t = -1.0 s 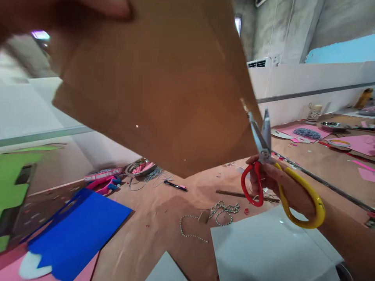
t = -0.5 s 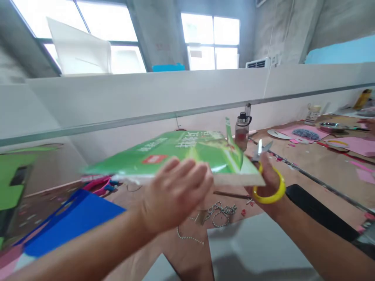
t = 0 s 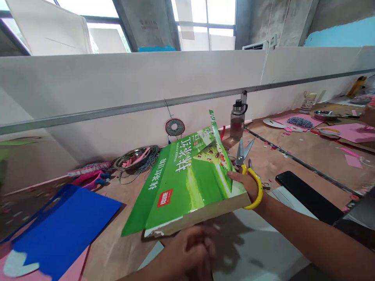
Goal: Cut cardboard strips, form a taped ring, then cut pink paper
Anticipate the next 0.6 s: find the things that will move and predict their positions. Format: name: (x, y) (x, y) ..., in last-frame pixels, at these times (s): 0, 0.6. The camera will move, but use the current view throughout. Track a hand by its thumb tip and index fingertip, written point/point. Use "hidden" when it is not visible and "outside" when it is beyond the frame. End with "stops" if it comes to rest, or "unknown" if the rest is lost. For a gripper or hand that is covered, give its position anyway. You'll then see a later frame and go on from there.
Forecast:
red and yellow handled scissors: (247, 156) (239, 161)
left hand: (210, 258)/(222, 244) (190, 195)/(192, 191)

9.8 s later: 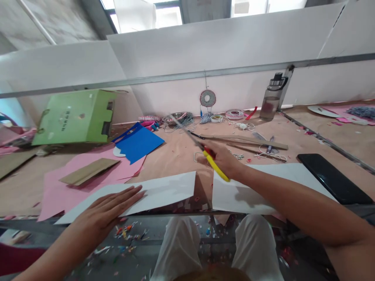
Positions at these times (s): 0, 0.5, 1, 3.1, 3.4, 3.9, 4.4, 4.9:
red and yellow handled scissors: (203, 148) (212, 159) (213, 160) (222, 133) (226, 131) (218, 137) (217, 140) (215, 142)
long white paper sheet: (138, 196) (158, 195) stops
long brown cardboard strip: (247, 141) (247, 141) (232, 139) (161, 113) (172, 126) (151, 113) (166, 114) (170, 115)
left hand: (124, 215)/(144, 194) (158, 187)/(167, 176) (205, 128)/(206, 128) (184, 123)/(178, 120) (199, 129)/(196, 129) (185, 125)/(183, 123) (191, 124)/(191, 125) (194, 127)/(195, 128)
right hand: (196, 161)/(194, 149) (214, 167)/(212, 161) (238, 145)/(237, 140) (219, 143)/(216, 136) (215, 138)/(221, 129) (213, 151)/(212, 141) (212, 147)/(216, 147) (210, 148)/(215, 151)

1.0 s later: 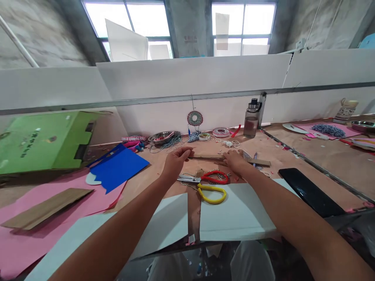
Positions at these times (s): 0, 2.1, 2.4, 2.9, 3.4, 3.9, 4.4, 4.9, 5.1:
red and yellow handled scissors: (200, 182) (208, 154) (211, 153) (204, 159) (203, 161) (202, 164) stops
long brown cardboard strip: (220, 158) (147, 137) (158, 149) (136, 137) (152, 137) (156, 138) stops
left hand: (191, 150)/(193, 149) (170, 146)/(165, 143) (185, 152)/(183, 151) (172, 147)/(169, 146) (178, 147)/(178, 147) (181, 149)/(181, 150) stops
right hand: (225, 163)/(224, 158) (206, 164)/(203, 156) (201, 160)/(207, 150) (200, 172)/(198, 162) (199, 168)/(203, 168) (196, 170)/(202, 172) (198, 173)/(203, 173) stops

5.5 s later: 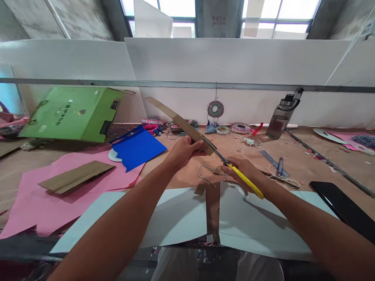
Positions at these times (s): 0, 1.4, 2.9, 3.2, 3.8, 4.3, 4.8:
long brown cardboard strip: (183, 123) (189, 128) (199, 134) (198, 134) (206, 142) (206, 142) (204, 138)
left hand: (207, 142)/(206, 144) (202, 135)/(202, 142) (208, 139)/(209, 146) (207, 138)/(208, 146) (210, 139)/(211, 146) (204, 136)/(206, 143) (209, 138)/(208, 143)
right hand: (221, 167)/(227, 173) (221, 168)/(226, 174) (224, 173)/(224, 173) (223, 173)/(222, 173) (228, 173)/(223, 169) (227, 175)/(221, 172) (228, 170)/(223, 171)

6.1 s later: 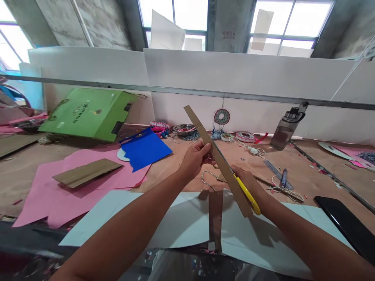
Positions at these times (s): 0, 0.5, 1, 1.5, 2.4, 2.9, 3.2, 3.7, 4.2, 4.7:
long brown cardboard strip: (216, 155) (221, 158) (219, 160) (226, 169) (230, 178) (231, 181) (234, 184) (233, 185) (236, 186) (238, 189)
left hand: (214, 144)/(212, 149) (219, 148)/(216, 152) (213, 144)/(211, 149) (219, 149)/(216, 152) (218, 148)/(215, 151) (213, 143)/(211, 148) (218, 147)/(216, 152) (214, 144)/(213, 150) (217, 146)/(215, 151) (221, 149)/(219, 155)

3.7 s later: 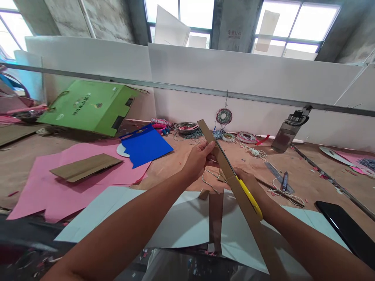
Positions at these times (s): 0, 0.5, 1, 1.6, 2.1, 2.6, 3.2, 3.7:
red and yellow handled scissors: (238, 177) (239, 176) (239, 175) (238, 176) (239, 176) (254, 166) (275, 153) (262, 154)
long brown cardboard strip: (236, 186) (238, 187) (240, 190) (240, 192) (242, 194) (249, 162) (283, 151) (231, 140)
left hand: (218, 143)/(216, 149) (221, 145)/(218, 151) (225, 149)/(222, 155) (222, 148)/(221, 155) (227, 151)/(224, 156) (200, 138)/(201, 140) (209, 141)/(215, 151) (228, 159)/(222, 162)

